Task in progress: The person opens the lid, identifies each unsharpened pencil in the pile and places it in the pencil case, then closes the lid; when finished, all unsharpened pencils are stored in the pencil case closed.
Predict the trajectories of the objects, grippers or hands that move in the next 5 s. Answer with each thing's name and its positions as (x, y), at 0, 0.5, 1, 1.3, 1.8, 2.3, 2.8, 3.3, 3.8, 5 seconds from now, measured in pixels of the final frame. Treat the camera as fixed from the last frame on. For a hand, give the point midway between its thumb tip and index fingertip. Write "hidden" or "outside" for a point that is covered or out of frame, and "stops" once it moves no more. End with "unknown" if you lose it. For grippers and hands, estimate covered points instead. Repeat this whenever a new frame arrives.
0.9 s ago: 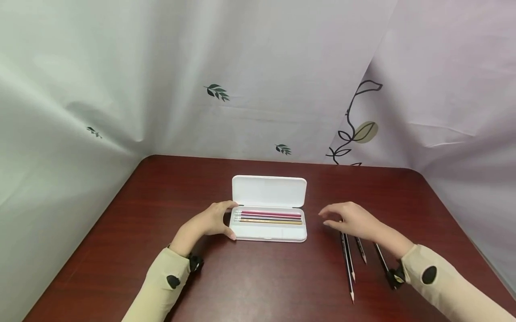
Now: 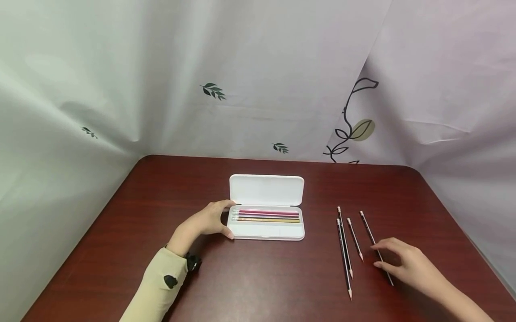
dark unsharpened pencil with white eraser: (377, 250) (372, 247) (375, 246) (374, 233) (350, 200) (322, 174) (287, 183) (270, 207) (264, 215) hidden
right hand: (374, 259) (374, 261) (380, 261) (376, 249) (351, 216) (320, 191) (286, 197) (277, 216) (274, 220) (287, 193)

